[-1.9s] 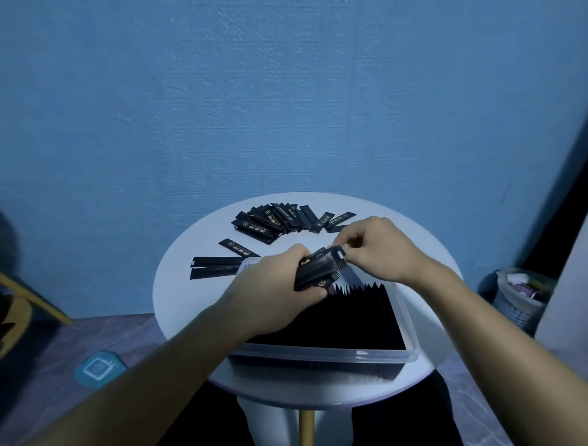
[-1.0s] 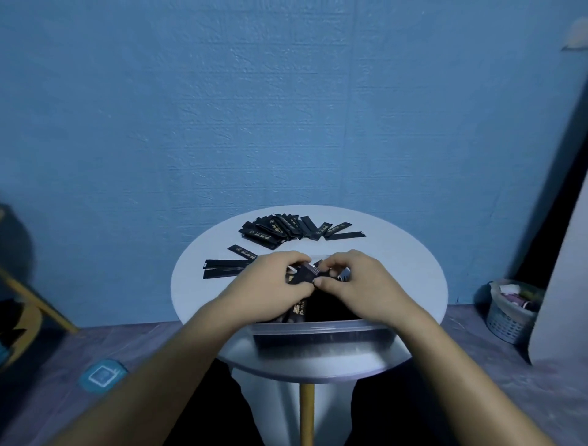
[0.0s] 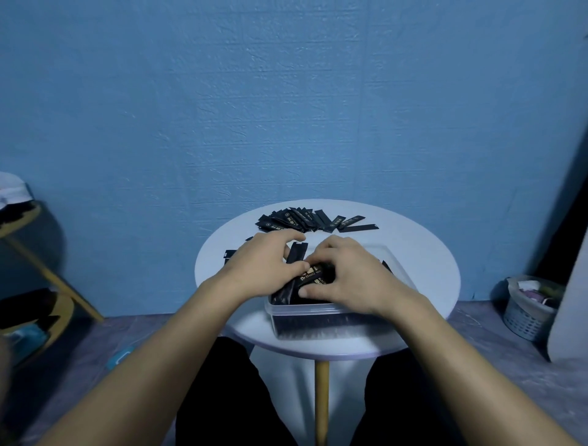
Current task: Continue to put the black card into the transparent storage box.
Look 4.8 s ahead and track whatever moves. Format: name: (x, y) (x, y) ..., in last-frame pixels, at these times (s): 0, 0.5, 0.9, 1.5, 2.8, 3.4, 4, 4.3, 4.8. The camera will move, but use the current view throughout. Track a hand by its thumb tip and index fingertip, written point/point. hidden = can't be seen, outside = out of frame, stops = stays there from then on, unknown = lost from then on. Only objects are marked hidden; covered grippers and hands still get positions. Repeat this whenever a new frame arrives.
black card with gold print: hidden hidden hidden hidden (293, 270) (292, 248) (289, 282) hidden hidden
black card with gold print: hidden hidden hidden hidden hidden hidden hidden (321, 270) (305, 261)
left hand: (309, 261)/(307, 236) (287, 266)/(284, 258) (302, 281)/(283, 267) (283, 274)/(284, 251) (276, 268)/(282, 252) (275, 265)/(281, 252) (282, 267)/(283, 251) (279, 269)/(284, 257) (278, 269)/(285, 258)
right hand: (298, 291)/(302, 269) (321, 283)/(315, 270) (318, 257)/(316, 259) (284, 267)/(294, 267) (308, 272)/(293, 258) (289, 257)/(304, 258) (303, 274)/(293, 277) (324, 274)/(308, 265) (315, 261)/(314, 260)

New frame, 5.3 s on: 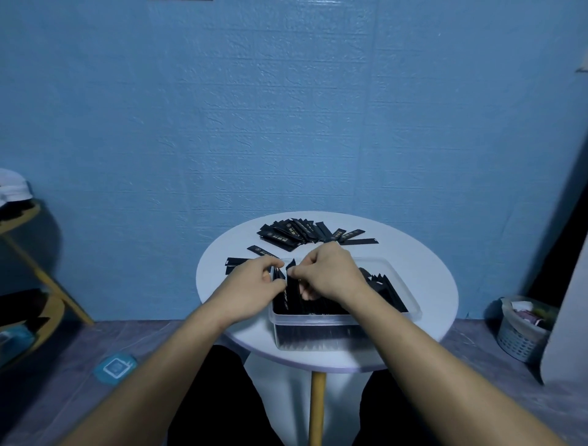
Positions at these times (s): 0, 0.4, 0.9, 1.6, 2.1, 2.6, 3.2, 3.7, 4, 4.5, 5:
black card with gold print: hidden hidden hidden hidden (326, 288) (295, 288) hidden hidden hidden hidden hidden
black card with gold print: hidden hidden hidden hidden hidden hidden hidden (327, 278) (327, 278) (327, 279) (297, 290)
black card with gold print: hidden hidden hidden hidden hidden hidden hidden (345, 291) (325, 287) (334, 294) hidden
left hand: (282, 278)/(286, 263) (290, 272)/(288, 260) (288, 283)/(292, 277) (287, 284)/(292, 278) (286, 283)/(292, 269) (291, 282)/(285, 258) (291, 271)/(298, 271) (293, 278)/(295, 278) (292, 278)/(295, 278) (293, 279)/(295, 271) (293, 278)/(287, 260)
right hand: (290, 272)/(299, 285) (293, 280)/(293, 289) (329, 295)/(325, 297) (318, 300)/(326, 313) (317, 285)/(324, 283) (290, 278)/(296, 291) (291, 292)/(295, 292) (359, 287)/(338, 288) (367, 305)/(330, 284) (339, 282)/(339, 279) (297, 283)/(308, 287)

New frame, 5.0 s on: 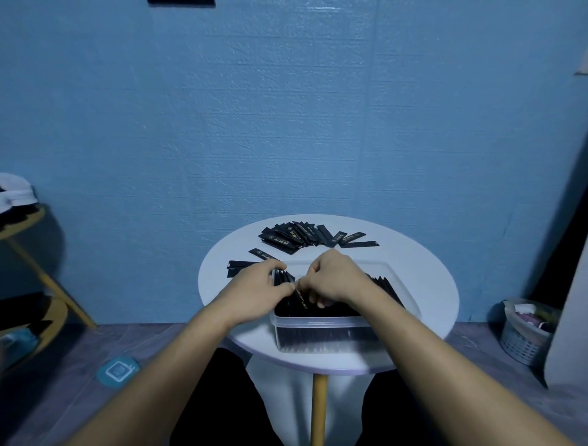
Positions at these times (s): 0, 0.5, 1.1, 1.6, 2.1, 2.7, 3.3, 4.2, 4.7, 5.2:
small stack of black cards: (239, 267) (239, 267) (239, 267) (239, 267) (239, 267) (239, 267) (239, 267) (239, 267) (239, 267) (254, 268)
black card with gold print: hidden hidden (328, 298) (316, 276) (301, 294) hidden hidden hidden hidden hidden
left hand: (294, 281)/(287, 262) (299, 283)/(296, 259) (295, 287)/(296, 277) (296, 287)/(297, 275) (295, 286)/(291, 262) (302, 294)/(296, 267) (303, 296)/(300, 271) (307, 290)/(296, 259) (309, 299)/(299, 267) (246, 267)/(255, 258)
right hand: (298, 285)/(308, 289) (306, 295)/(296, 295) (339, 297)/(325, 288) (317, 279)/(329, 276) (292, 276)/(303, 286) (322, 271)/(316, 270) (342, 272)/(329, 269) (311, 287)/(305, 290) (305, 301)/(300, 294) (302, 302)/(298, 287)

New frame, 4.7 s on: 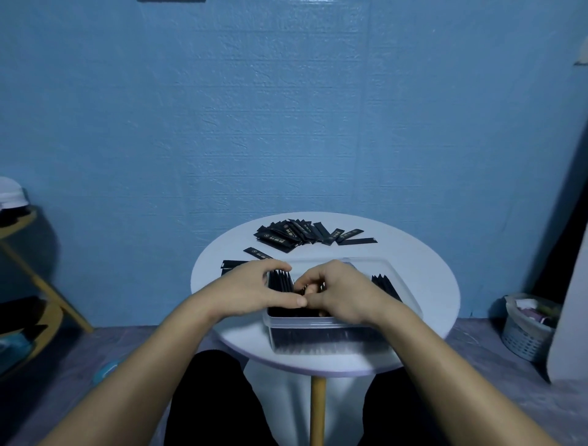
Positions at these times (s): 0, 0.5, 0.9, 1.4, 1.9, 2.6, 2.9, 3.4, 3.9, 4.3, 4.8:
small stack of black cards: (233, 266) (247, 267) (262, 266) (260, 268) (258, 264) (300, 229) (316, 238) (327, 249) (341, 263) (321, 284) (315, 288)
left hand: (304, 299)/(293, 266) (240, 266)/(249, 257) (253, 271)/(268, 249) (254, 268)/(260, 266) (245, 274)/(244, 272) (301, 243)/(301, 247) (315, 253)/(311, 262) (315, 273)/(322, 283) (302, 280)/(321, 264) (296, 290)/(300, 285) (300, 285)/(306, 276)
right hand: (300, 301)/(295, 293) (296, 301)/(292, 286) (296, 301)/(291, 286) (297, 301)/(291, 286) (298, 301)/(291, 285) (298, 291)/(296, 289) (310, 282)/(304, 288) (320, 265)/(309, 247) (333, 247)/(336, 257) (308, 277)/(314, 278) (309, 295)/(308, 280)

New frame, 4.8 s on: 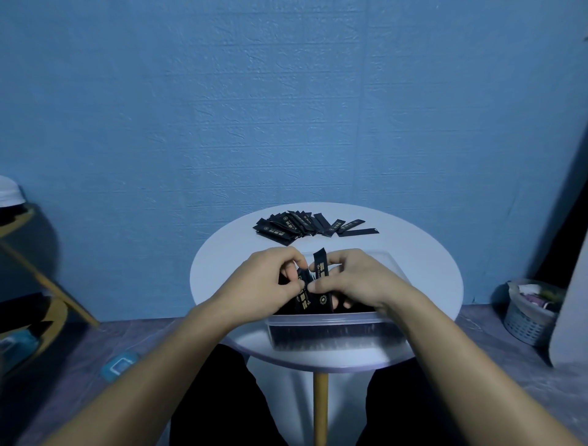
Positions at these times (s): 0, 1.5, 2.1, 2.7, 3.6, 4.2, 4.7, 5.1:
thick bundle of black cards: (277, 228) (277, 228) (277, 228) (277, 228) (286, 219) (291, 236) (272, 244) (296, 244)
left hand: (300, 281)/(306, 272) (310, 293)/(302, 261) (307, 295)/(301, 261) (280, 242)/(286, 239) (312, 244)/(302, 222) (293, 270)/(294, 265) (295, 252)/(260, 237) (295, 270)/(293, 240)

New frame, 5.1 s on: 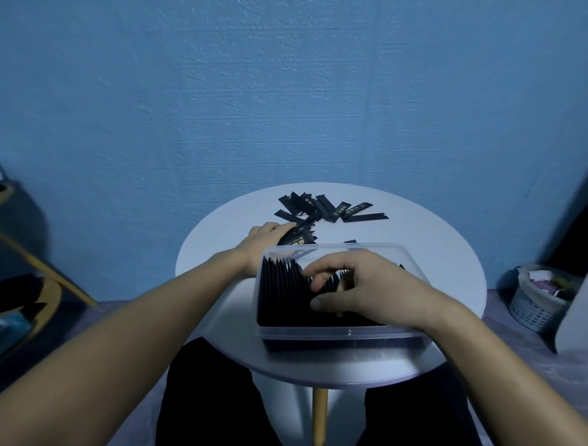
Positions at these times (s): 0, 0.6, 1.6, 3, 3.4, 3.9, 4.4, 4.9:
thick bundle of black cards: (294, 237) (284, 227) (379, 258) (332, 293) (326, 287) (318, 275) (321, 278) (316, 280)
left hand: (294, 262)/(292, 226) (272, 244)/(286, 212) (362, 269)/(384, 231) (319, 291)/(313, 295) (314, 298)/(310, 294) (326, 282)/(314, 259) (328, 297)/(313, 282) (319, 297)/(309, 274)
right hand: (311, 305)/(304, 279) (310, 300)/(304, 280) (331, 323)/(319, 306) (328, 262)/(335, 272) (327, 283)/(327, 277) (329, 296)/(320, 282) (334, 286)/(327, 284) (321, 297)/(323, 277)

